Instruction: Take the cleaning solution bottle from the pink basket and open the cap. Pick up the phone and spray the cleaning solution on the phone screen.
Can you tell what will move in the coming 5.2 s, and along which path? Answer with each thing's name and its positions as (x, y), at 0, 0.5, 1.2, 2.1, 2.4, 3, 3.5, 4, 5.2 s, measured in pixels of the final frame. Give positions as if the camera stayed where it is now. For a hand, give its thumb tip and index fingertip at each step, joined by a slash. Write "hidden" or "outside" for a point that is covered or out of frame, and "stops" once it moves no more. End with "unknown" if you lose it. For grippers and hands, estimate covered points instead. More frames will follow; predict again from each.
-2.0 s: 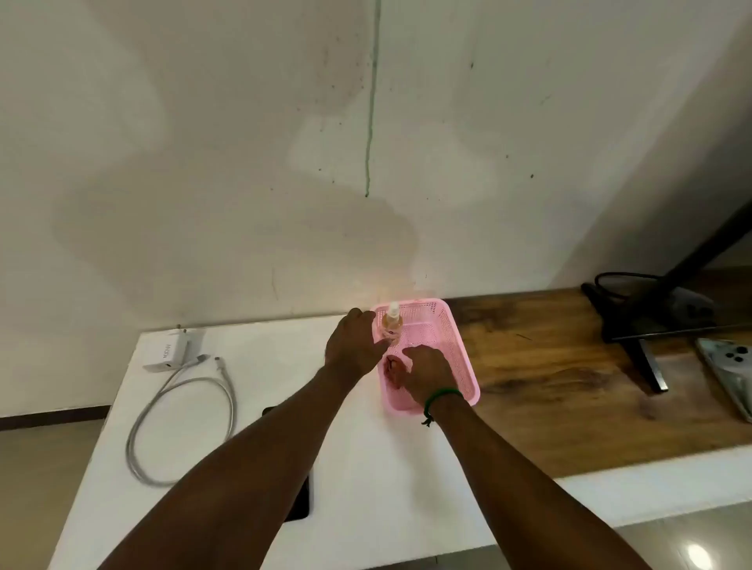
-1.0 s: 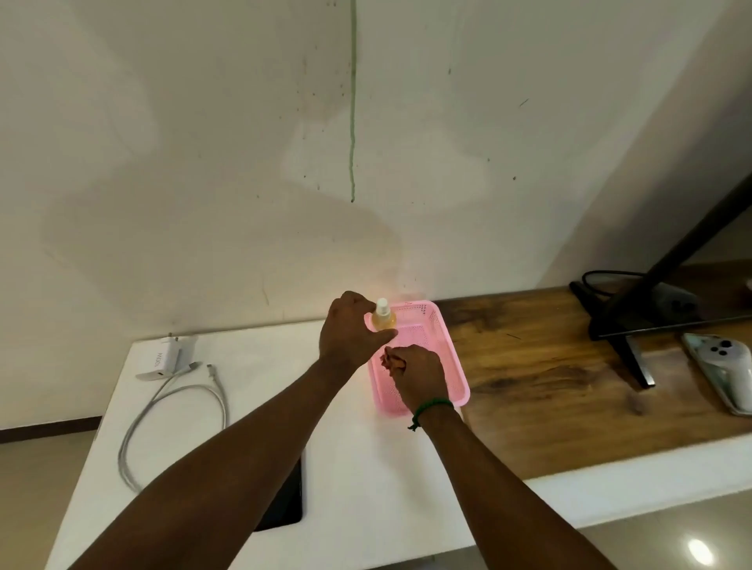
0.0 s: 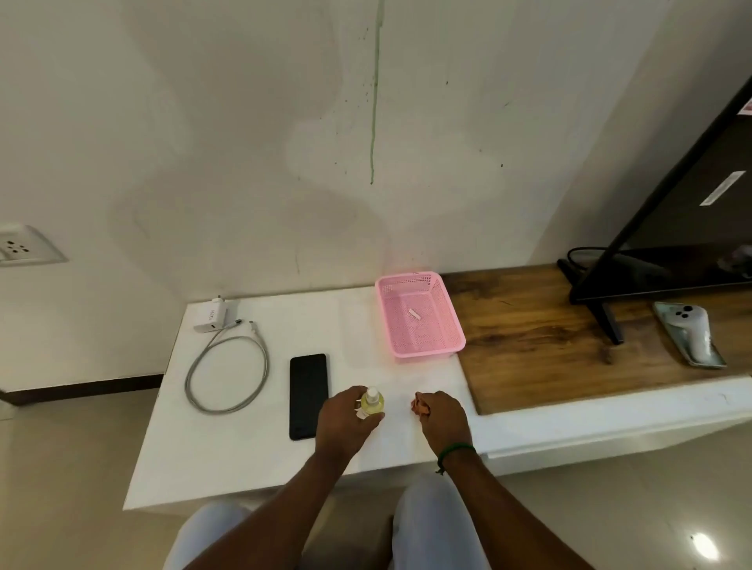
clear plastic bottle cap: (372, 394) (375, 393) (377, 386) (374, 389) (390, 364) (428, 307) (493, 380) hidden (493, 388)
left hand: (384, 413)/(373, 396) (385, 411)/(372, 394) (382, 405)/(380, 401) (378, 397)/(376, 395) (381, 398)/(377, 392) (389, 405)/(372, 385) (389, 411)/(373, 389) (388, 412)/(372, 389) (315, 389)/(272, 380)
right hand: (421, 403)/(418, 394) (416, 410)/(416, 400) (360, 399)/(376, 374) (365, 384)/(376, 388) (371, 386)/(377, 389) (419, 311)/(419, 291) (500, 381)/(498, 390) (496, 385)/(497, 376) (361, 414)/(378, 378)

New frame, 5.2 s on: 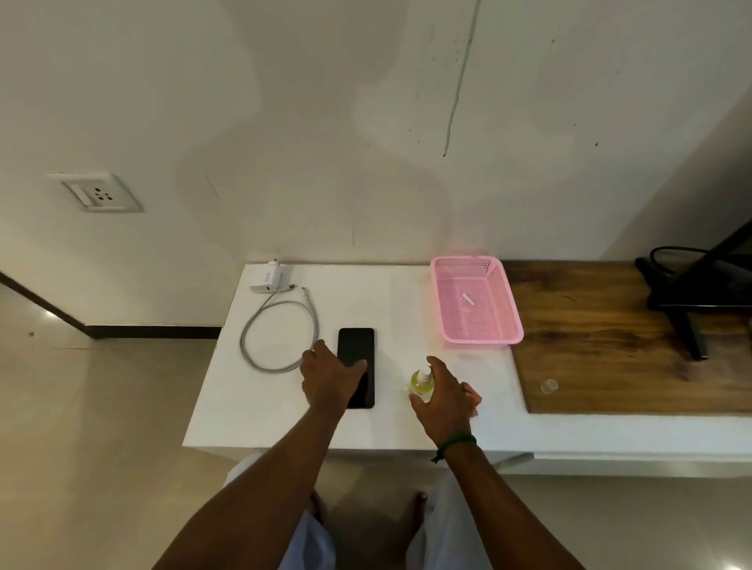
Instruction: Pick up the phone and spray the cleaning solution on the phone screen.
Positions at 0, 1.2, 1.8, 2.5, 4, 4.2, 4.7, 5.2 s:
small spray bottle of yellow liquid: (422, 383) (427, 366) (474, 386) (468, 514) (381, 369) (389, 360) (416, 374) (419, 396)
black smartphone: (357, 367) (359, 364) (340, 349) (325, 374) (351, 378) (351, 374) (351, 368) (342, 351)
left hand: (363, 363)/(322, 347) (382, 371)/(364, 353) (318, 352)/(357, 321) (257, 356)/(352, 329) (269, 354)/(369, 332) (264, 352)/(363, 331) (259, 345)/(367, 325) (248, 328)/(359, 306)
right hand: (407, 393)/(427, 360) (405, 372)/(426, 355) (459, 363)/(505, 317) (436, 461)/(478, 366) (358, 371)/(357, 295) (365, 363)/(369, 277) (382, 372)/(395, 294) (379, 389)/(399, 301)

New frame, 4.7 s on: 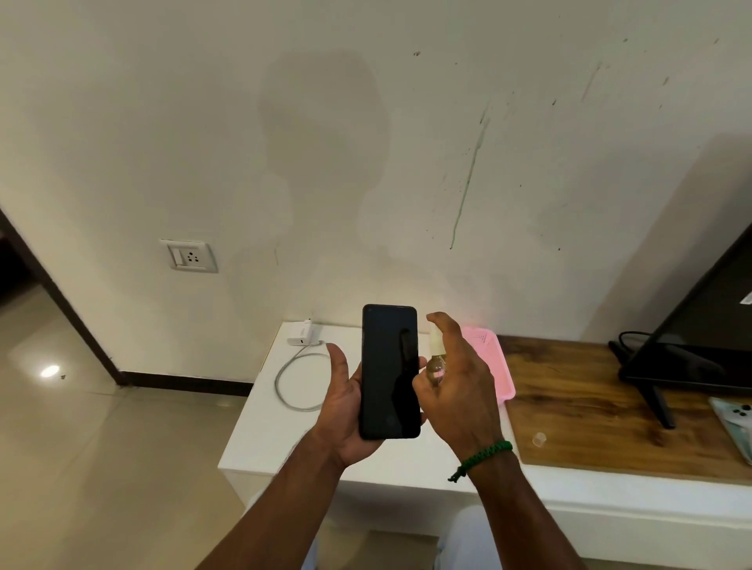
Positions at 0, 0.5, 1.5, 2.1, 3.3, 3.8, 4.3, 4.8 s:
small spray bottle of yellow liquid: (437, 364) (440, 370) (428, 396) (429, 414) (431, 407) (469, 356) (452, 389) (439, 409)
black smartphone: (390, 371) (384, 360) (381, 349) (380, 348) (382, 345) (374, 351) (369, 366) (370, 377)
left hand: (338, 344)/(402, 344) (332, 333)/(397, 332) (326, 325)/(392, 322) (328, 322)/(394, 322) (328, 320)/(397, 320) (320, 327)/(389, 326) (322, 342)/(382, 344) (326, 352)/(383, 359)
right hand: (415, 365)/(427, 314) (416, 368)/(431, 312) (400, 395)/(418, 341) (404, 416)/(414, 363) (405, 406)/(420, 359) (444, 355)/(480, 310) (429, 395)/(451, 379) (421, 416)/(439, 400)

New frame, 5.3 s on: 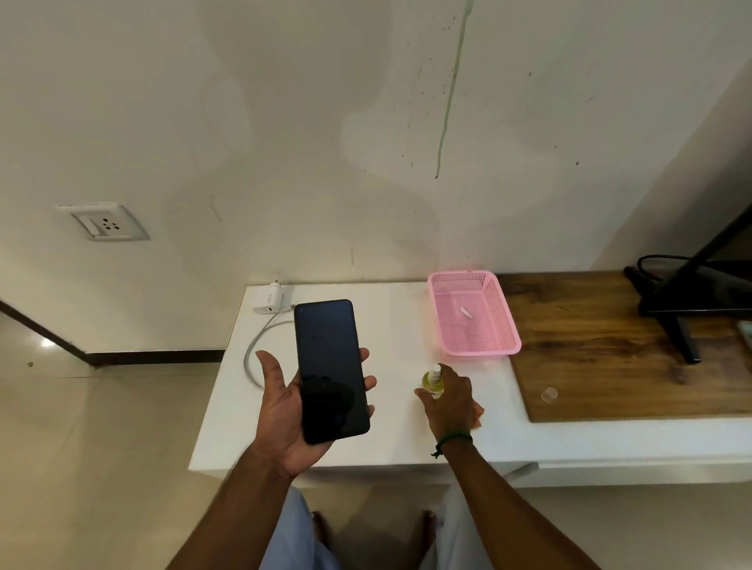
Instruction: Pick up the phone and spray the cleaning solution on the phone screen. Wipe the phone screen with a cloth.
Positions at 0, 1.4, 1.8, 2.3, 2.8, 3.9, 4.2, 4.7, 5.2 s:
small orange cloth: (477, 413) (464, 406) (475, 413) (521, 419) (480, 419) (371, 324) (340, 324) (333, 331) (318, 367)
black smartphone: (331, 370) (333, 368) (337, 369) (345, 380) (360, 406) (367, 424) (365, 420) (367, 418) (359, 417)
left hand: (268, 349)/(348, 340) (269, 345)/(349, 335) (270, 346)/(354, 335) (267, 351)/(368, 341) (274, 377)/(383, 364) (289, 388)/(386, 370) (306, 388)/(393, 385) (326, 392)/(390, 392) (324, 385)/(382, 380)
right hand: (414, 393)/(434, 371) (464, 398)/(473, 420) (473, 402)/(483, 409) (530, 377)/(529, 389) (474, 393)/(465, 376) (359, 318)/(351, 287) (337, 315)/(338, 320) (334, 328)/(334, 330) (328, 366)/(317, 361)

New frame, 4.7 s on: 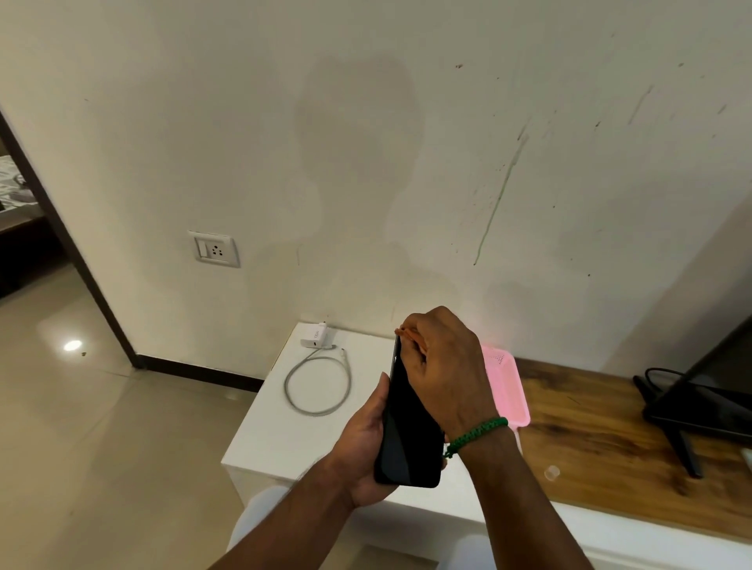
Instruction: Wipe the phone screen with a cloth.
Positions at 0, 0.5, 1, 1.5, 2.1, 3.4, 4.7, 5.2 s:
small orange cloth: (408, 335) (394, 355) (401, 380) (407, 330) (422, 333) (426, 332) (418, 331) (423, 333)
right hand: (408, 334)/(407, 336) (399, 358)/(391, 354) (401, 377)/(395, 378) (410, 332)/(407, 330) (420, 332)/(420, 332) (424, 333)/(424, 333) (420, 332)/(419, 332) (427, 335)/(426, 335)

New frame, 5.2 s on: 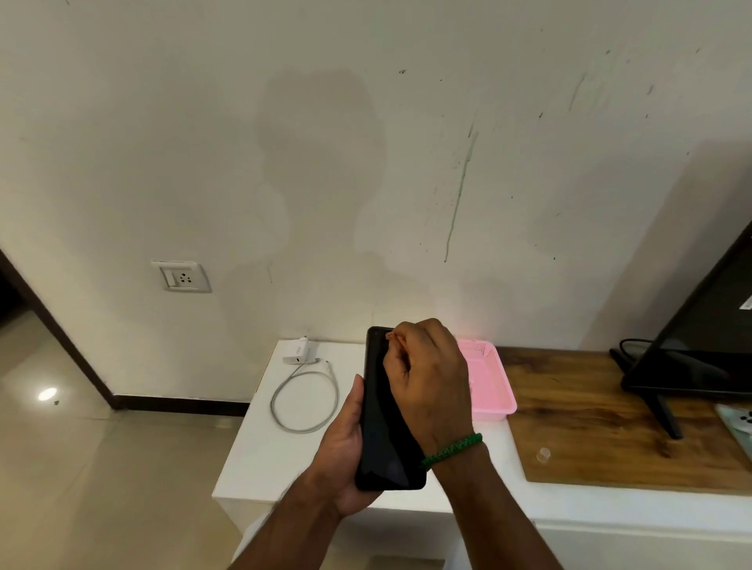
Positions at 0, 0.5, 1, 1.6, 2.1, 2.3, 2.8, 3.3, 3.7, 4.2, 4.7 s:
small orange cloth: (394, 338) (412, 338) (367, 348) (425, 342) (363, 356) (366, 356) (422, 344) (373, 329) (369, 351) (375, 357) (393, 330)
black smartphone: (389, 410) (390, 408) (383, 425) (390, 408) (378, 420) (380, 419) (388, 405) (389, 425) (386, 420) (388, 417) (398, 418)
right hand: (397, 340)/(396, 340) (411, 339)/(411, 339) (372, 350)/(373, 349) (423, 342)/(424, 343) (366, 357)/(366, 357) (368, 357)/(369, 357) (416, 346)/(420, 342) (379, 332)/(378, 332) (372, 354)/(370, 348) (377, 357)/(374, 352) (398, 332)/(394, 330)

